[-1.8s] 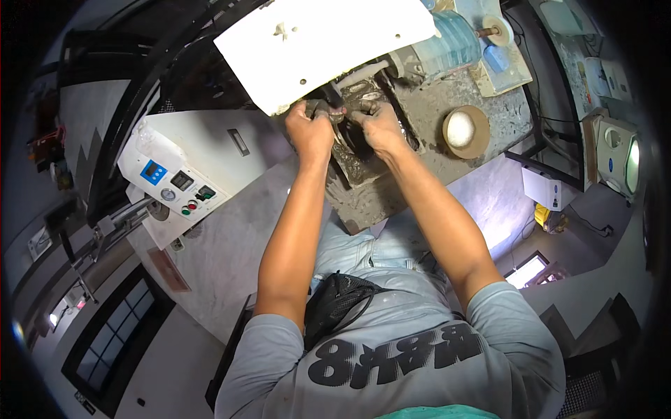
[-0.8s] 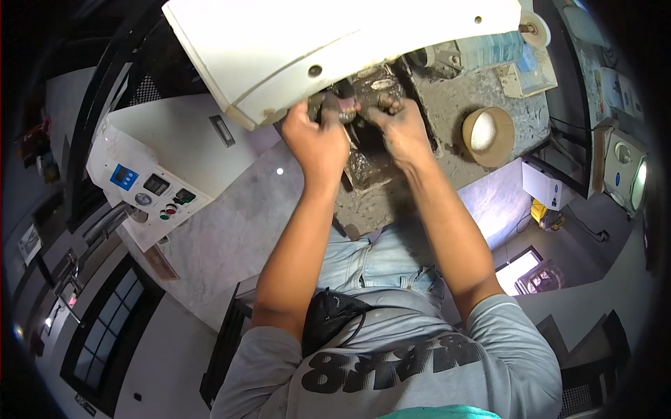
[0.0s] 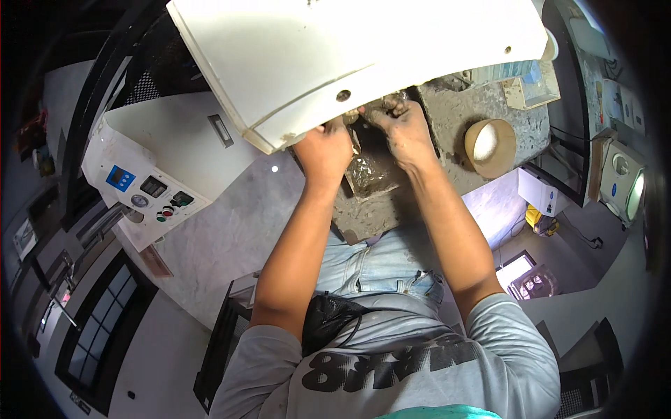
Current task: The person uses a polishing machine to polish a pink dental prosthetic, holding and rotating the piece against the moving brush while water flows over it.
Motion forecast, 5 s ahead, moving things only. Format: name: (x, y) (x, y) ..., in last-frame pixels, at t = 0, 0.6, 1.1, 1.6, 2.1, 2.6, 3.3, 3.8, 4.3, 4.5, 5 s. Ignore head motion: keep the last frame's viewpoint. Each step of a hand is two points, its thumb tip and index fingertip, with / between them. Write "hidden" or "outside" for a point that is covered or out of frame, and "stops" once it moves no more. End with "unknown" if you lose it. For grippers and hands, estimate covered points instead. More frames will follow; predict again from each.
pink dental prosthetic: (352, 114) (355, 126) (356, 129) (355, 124) (356, 132) hidden hidden hidden hidden hidden hidden
left hand: (332, 114)/(332, 95) (337, 125)/(336, 110) (339, 127)/(342, 112) (332, 113)/(329, 90) (334, 120)/(329, 97) (328, 115)/(322, 93) (335, 124)/(328, 106) (337, 131)/(331, 115) (333, 146)/(327, 135) (334, 145)/(332, 133) (338, 123)/(335, 106)
right hand: (367, 112)/(361, 104) (364, 128)/(360, 119) (369, 131)/(363, 119) (368, 114)/(363, 106) (372, 119)/(365, 109) (363, 111)/(359, 102) (372, 122)/(365, 109) (374, 128)/(383, 99) (382, 176)/(369, 164) (392, 159)/(382, 135) (377, 116)/(372, 104)

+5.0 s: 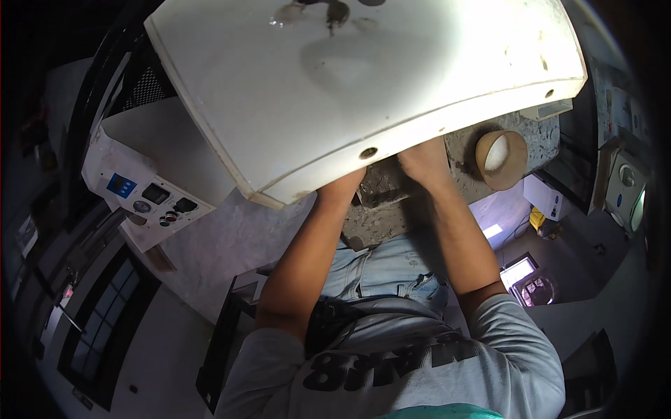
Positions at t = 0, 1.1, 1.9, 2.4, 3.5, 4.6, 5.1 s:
left hand: (349, 131)/(346, 114) (344, 162)/(338, 144) (346, 152)/(347, 137) (351, 134)/(341, 118) (350, 162)/(341, 139) (352, 142)/(346, 123) (357, 134)/(344, 111)
right hand: (390, 125)/(385, 112) (366, 157)/(364, 119) (396, 166)/(391, 141) (393, 129)/(386, 117) (374, 197)/(365, 173) (398, 131)/(392, 120) (395, 121)/(389, 115)

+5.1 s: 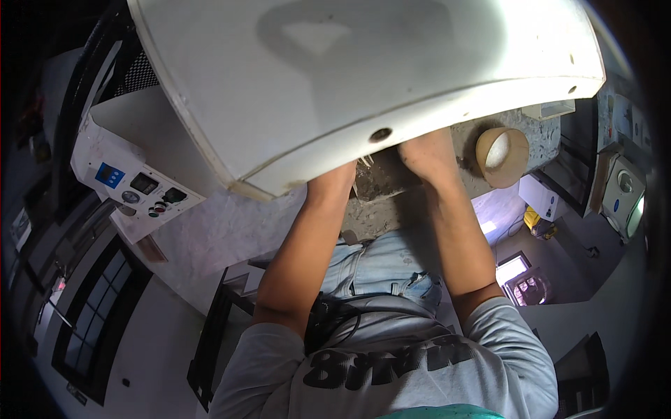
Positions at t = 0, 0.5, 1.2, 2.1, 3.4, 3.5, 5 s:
pink dental prosthetic: hidden (389, 151) (441, 159) (415, 152) (372, 143) (373, 141) hidden
left hand: (357, 122)/(344, 98) (354, 165)/(344, 138) (399, 187)/(384, 159) (388, 183)/(377, 166) (361, 155)/(358, 125) (363, 154)/(360, 125) (377, 130)/(367, 101)
right hand: (397, 111)/(391, 104) (403, 133)/(410, 106) (379, 173)/(382, 148) (379, 181)/(383, 151) (454, 142)/(430, 126) (450, 147)/(425, 127) (403, 100)/(397, 92)

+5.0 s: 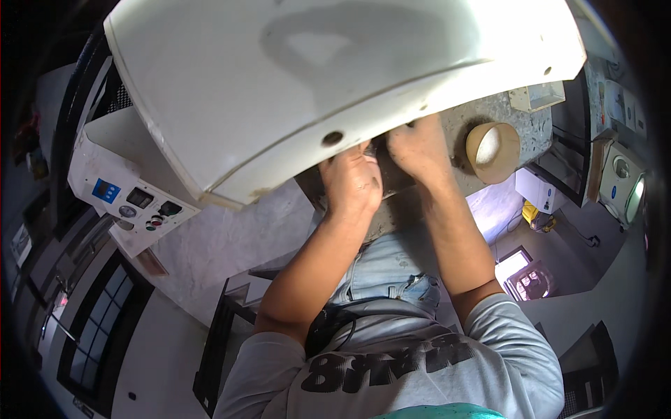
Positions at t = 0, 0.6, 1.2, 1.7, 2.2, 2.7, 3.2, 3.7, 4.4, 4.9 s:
pink dental prosthetic: hidden (367, 159) (353, 160) (350, 146) (359, 120) (354, 115) (353, 110) (350, 110) (347, 114) (362, 147)
left hand: (363, 136)/(352, 107) (356, 167)/(339, 137) (342, 151)/(335, 138) (337, 138)/(335, 128) (326, 111)/(321, 93) (321, 103)/(321, 88) (327, 101)/(318, 85) (331, 110)/(319, 86) (326, 111)/(320, 94) (342, 154)/(330, 128)
right hand: (386, 103)/(380, 96) (366, 126)/(369, 94) (377, 198)/(370, 183) (383, 164)/(370, 139) (371, 105)/(363, 98) (369, 103)/(360, 98) (369, 95)/(361, 91) (368, 100)/(361, 96) (366, 102)/(359, 99) (359, 137)/(360, 100)

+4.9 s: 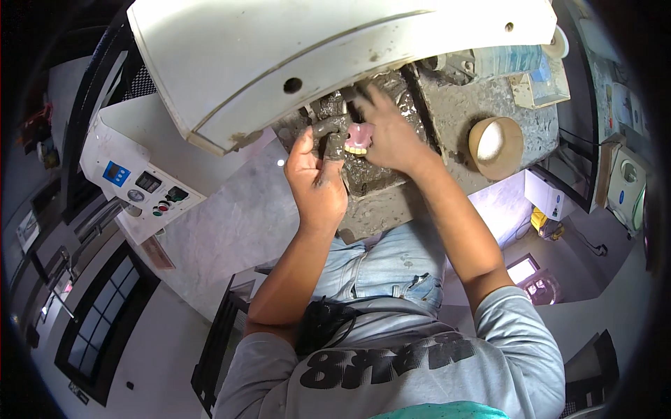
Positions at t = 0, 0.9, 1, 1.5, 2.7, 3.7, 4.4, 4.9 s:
pink dental prosthetic: (359, 138) (356, 133) (359, 133) (371, 125) (370, 113) (364, 129) (370, 129) (362, 139)
left hand: (339, 145)/(328, 119) (350, 137)/(343, 110) (348, 136)/(340, 107) (344, 126)/(335, 102) (338, 106)/(315, 101) (350, 141)/(343, 112) (341, 131)/(330, 114) (348, 159)/(341, 125)
right hand: (359, 133)/(360, 97) (388, 156)/(378, 134) (389, 128)/(384, 116) (383, 92)/(373, 91) (386, 77)/(370, 77) (376, 113)/(368, 102) (378, 92)/(370, 90) (377, 151)/(375, 122)

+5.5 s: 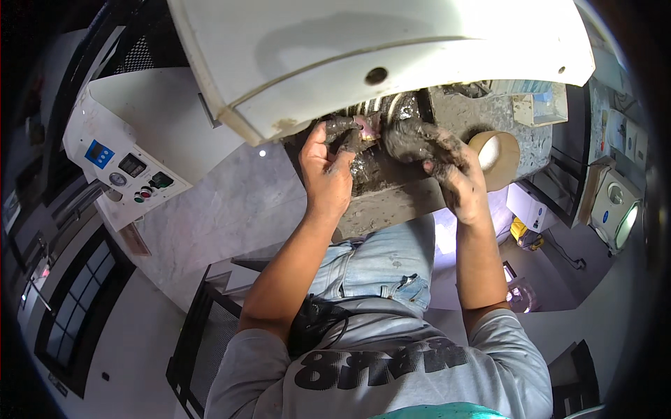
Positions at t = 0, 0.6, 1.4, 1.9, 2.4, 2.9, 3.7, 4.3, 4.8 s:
pink dental prosthetic: (366, 129) (365, 115) (360, 108) (357, 119) (360, 120) (358, 120) (359, 118) (366, 115) (346, 124)
left hand: (352, 148)/(348, 120) (346, 125)/(340, 102) (338, 106)/(325, 93) (339, 127)/(339, 111) (343, 129)/(336, 106) (331, 110)/(324, 92) (325, 106)/(319, 91) (334, 105)/(321, 95) (319, 139)/(317, 120)
right hand: (432, 162)/(413, 137) (391, 110)/(381, 100) (380, 90)/(372, 85) (406, 129)/(388, 108) (389, 112)/(380, 103) (382, 95)/(374, 86) (379, 100)/(372, 92) (386, 93)/(378, 84) (364, 146)/(366, 111)

